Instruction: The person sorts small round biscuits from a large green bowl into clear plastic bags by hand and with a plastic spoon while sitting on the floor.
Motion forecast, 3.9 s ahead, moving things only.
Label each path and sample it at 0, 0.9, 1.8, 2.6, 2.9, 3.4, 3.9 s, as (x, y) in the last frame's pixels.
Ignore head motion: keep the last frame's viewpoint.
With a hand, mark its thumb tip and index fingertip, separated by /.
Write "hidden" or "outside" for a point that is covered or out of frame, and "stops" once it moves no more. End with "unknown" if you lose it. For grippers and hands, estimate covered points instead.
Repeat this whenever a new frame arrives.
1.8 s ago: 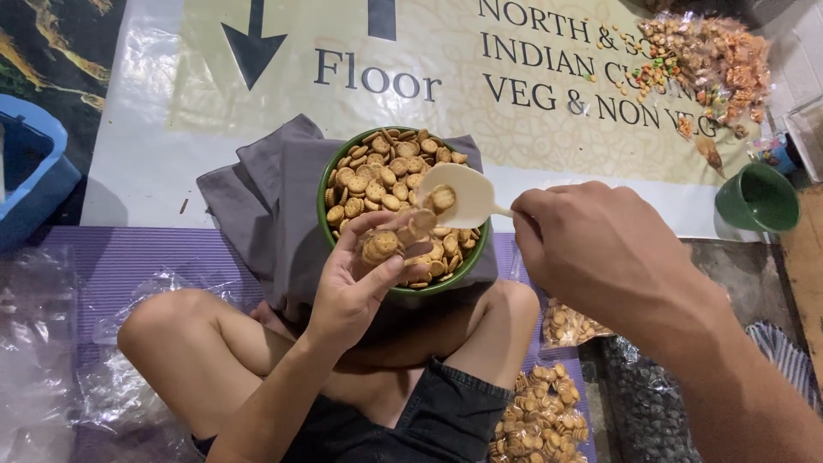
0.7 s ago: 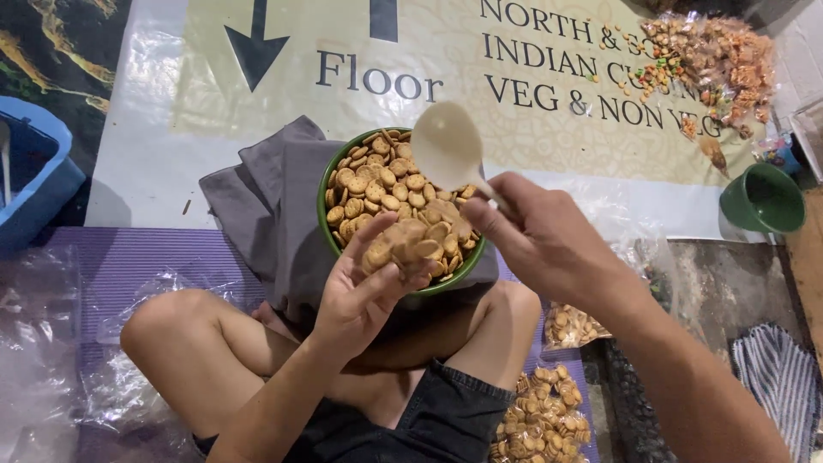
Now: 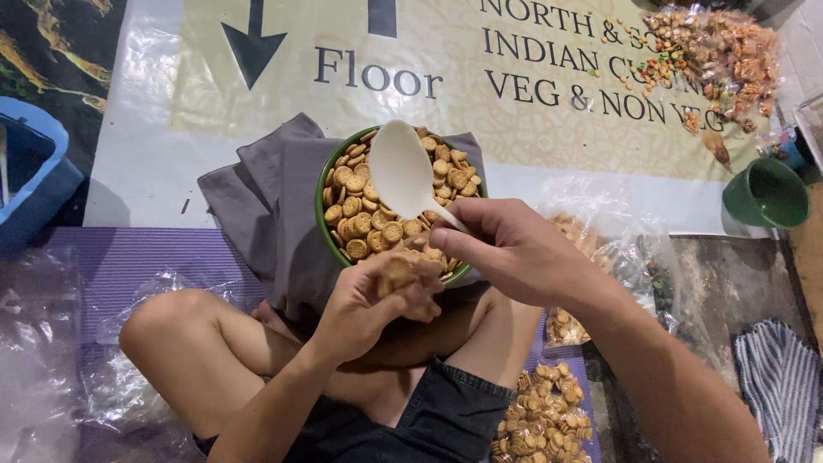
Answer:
white plastic spoon: (408, 177) (494, 240) (474, 229) (470, 197) (457, 192) (438, 189) (438, 182)
small clear bag of biscuits: (406, 268) (352, 228) (363, 232) (390, 249) (388, 247) (381, 241) (383, 237)
left hand: (426, 299)/(430, 275) (350, 235)/(347, 206) (369, 248)/(364, 208) (408, 284)/(393, 223) (405, 279)/(389, 219) (397, 271)/(385, 214) (400, 278)/(382, 206)
right hand: (441, 236)/(437, 255) (525, 256)/(543, 274) (507, 243)/(526, 272) (509, 215)/(519, 241) (495, 217)/(503, 230) (483, 218)/(492, 224) (484, 215)/(482, 211)

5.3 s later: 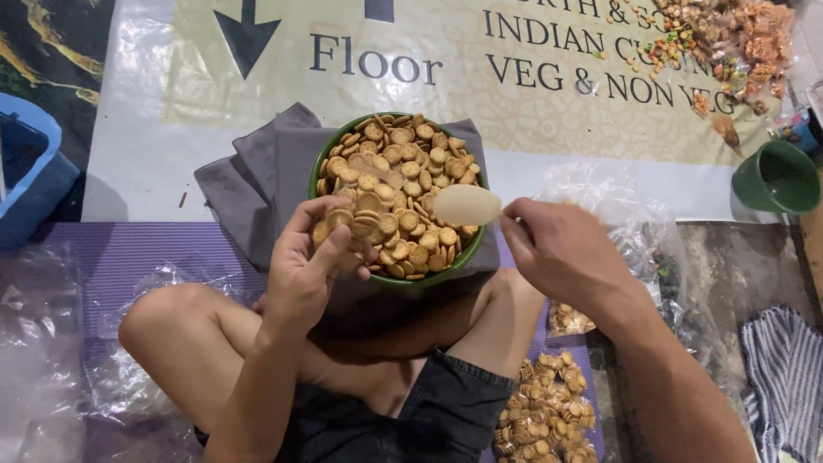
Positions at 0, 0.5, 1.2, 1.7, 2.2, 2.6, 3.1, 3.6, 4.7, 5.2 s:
white plastic spoon: (473, 206) (507, 215) (465, 215) (458, 203) (453, 203) (452, 207) (465, 198) (448, 188) (486, 210) (463, 230)
small clear bag of biscuits: (358, 219) (358, 220) (361, 223) (362, 224) (359, 221) (362, 222) (366, 229) (385, 244) (354, 225) (362, 227)
left hand: (342, 230)/(344, 203) (345, 234)/(346, 205) (352, 237)/(353, 209) (352, 237)/(354, 206) (351, 236)/(352, 205) (354, 237)/(353, 205) (367, 241)/(363, 204) (394, 271)/(386, 210) (344, 236)/(348, 201) (353, 240)/(359, 204)
right hand: (502, 223)/(507, 228) (536, 230)/(545, 244) (489, 233)/(500, 246) (482, 222)/(487, 237) (484, 237)/(489, 237) (470, 231)/(484, 245) (493, 218)/(491, 232) (488, 215)/(480, 214) (514, 222)/(515, 230) (485, 245)/(499, 262)

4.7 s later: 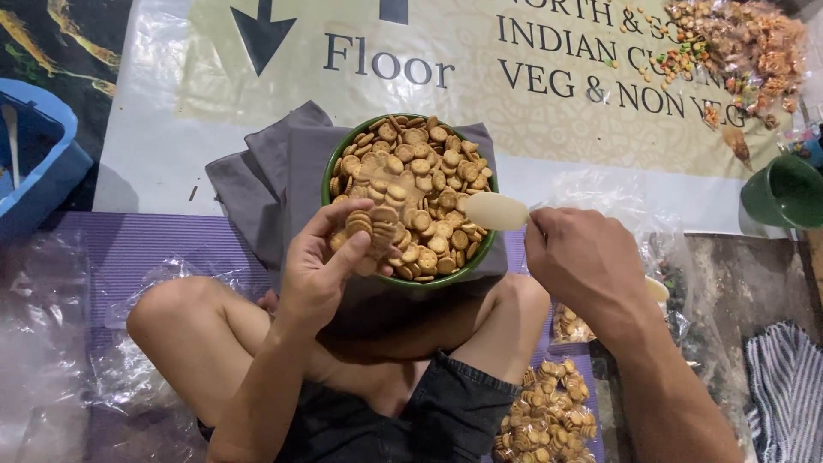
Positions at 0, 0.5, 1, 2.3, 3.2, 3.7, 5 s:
white plastic spoon: (502, 212) (477, 231) (479, 222) (454, 177) (441, 251) (481, 168) (448, 135)
small clear bag of biscuits: (372, 223) (380, 225) (382, 227) (404, 242) (396, 309) (294, 321) (294, 319)
left hand: (362, 233)/(367, 199) (371, 237)/(377, 201) (375, 239)/(379, 201) (402, 258)/(406, 209) (387, 293)/(413, 287) (271, 302)/(296, 285) (274, 300)/(298, 290)
right hand: (529, 225)/(529, 234) (499, 247)/(511, 265) (509, 240)/(506, 255) (497, 202)/(475, 190) (434, 273)/(454, 308) (511, 200)/(500, 204) (480, 152)/(486, 162)

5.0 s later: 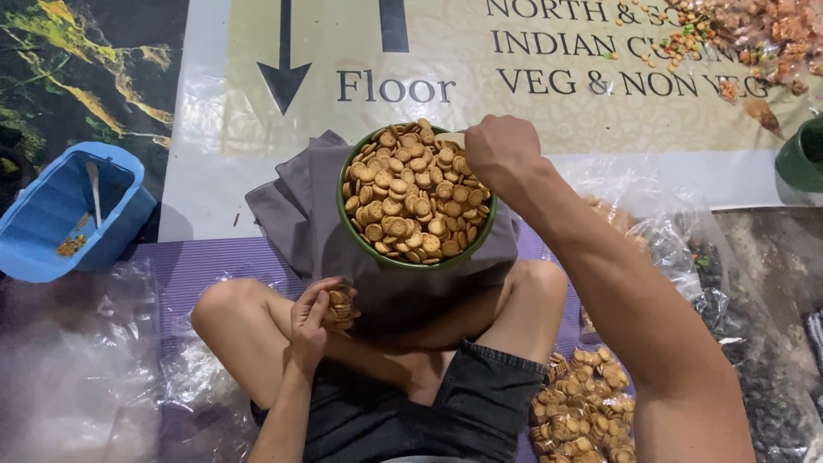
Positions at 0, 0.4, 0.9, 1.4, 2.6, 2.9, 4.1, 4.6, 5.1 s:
white plastic spoon: (454, 139) (461, 147) (489, 169) stops
small clear bag of biscuits: (338, 306) (340, 308) (295, 298) (267, 258) (395, 325) (399, 337) (430, 333) (427, 309) (445, 338)
left hand: (321, 290)/(340, 281) (321, 291)/(340, 281) (275, 285)/(289, 271) (244, 247)/(256, 233) (387, 317)/(394, 307) (392, 324)/(397, 315) (419, 302)/(433, 286) (414, 289)/(419, 271) (418, 317)/(436, 312)
right hand: (481, 147)/(489, 156) (480, 160)/(490, 170) (523, 134)/(520, 147) (465, 136)/(464, 123) (406, 327)/(396, 309) (413, 323)/(403, 315) (436, 298)/(422, 288) (444, 288)/(429, 269) (473, 301)/(464, 280)

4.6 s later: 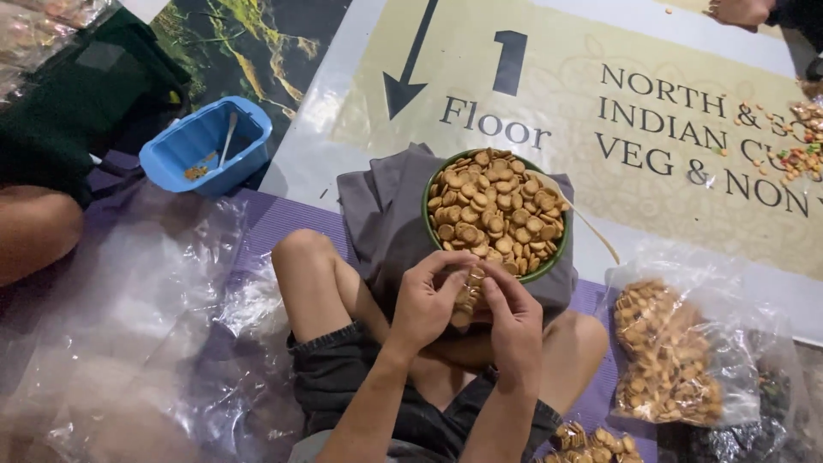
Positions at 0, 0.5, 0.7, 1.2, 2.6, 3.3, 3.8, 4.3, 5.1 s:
small clear bag of biscuits: (469, 296) (478, 325) (477, 324) (477, 325) (498, 335) (517, 357) (661, 424) (617, 403) (630, 393)
left hand: (464, 273)/(473, 259) (461, 294)/(478, 292) (462, 295)/(477, 294) (457, 288)/(464, 293) (488, 327)/(496, 283) (512, 354)/(515, 358) (481, 361)/(490, 358) (449, 344)/(457, 350) (448, 348)/(456, 354)
right hand: (490, 284)/(481, 265) (513, 305)/(510, 284) (507, 304)/(503, 286) (503, 304)/(487, 307) (516, 362)/(522, 334) (512, 365)/(525, 343) (668, 425)/(675, 424) (619, 396)/(633, 390) (637, 388)/(653, 385)

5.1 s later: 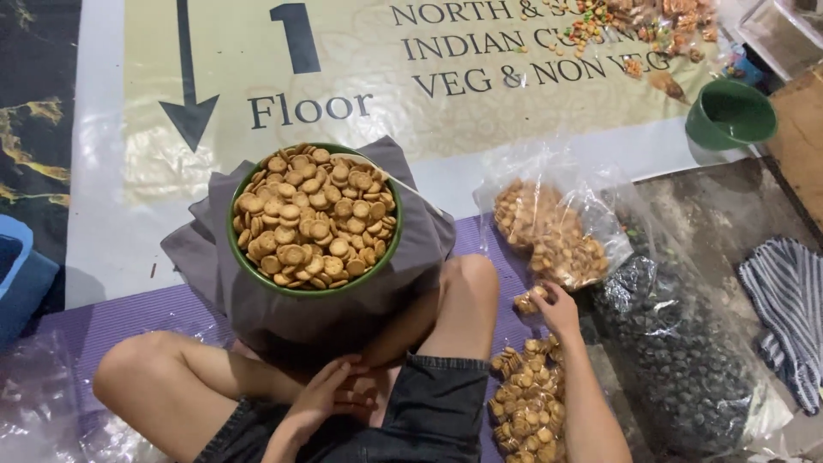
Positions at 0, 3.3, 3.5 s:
left hand: (344, 363)/(359, 362) (126, 443)/(94, 444) (115, 452)/(97, 452)
right hand: (531, 296)/(543, 285) outside outside

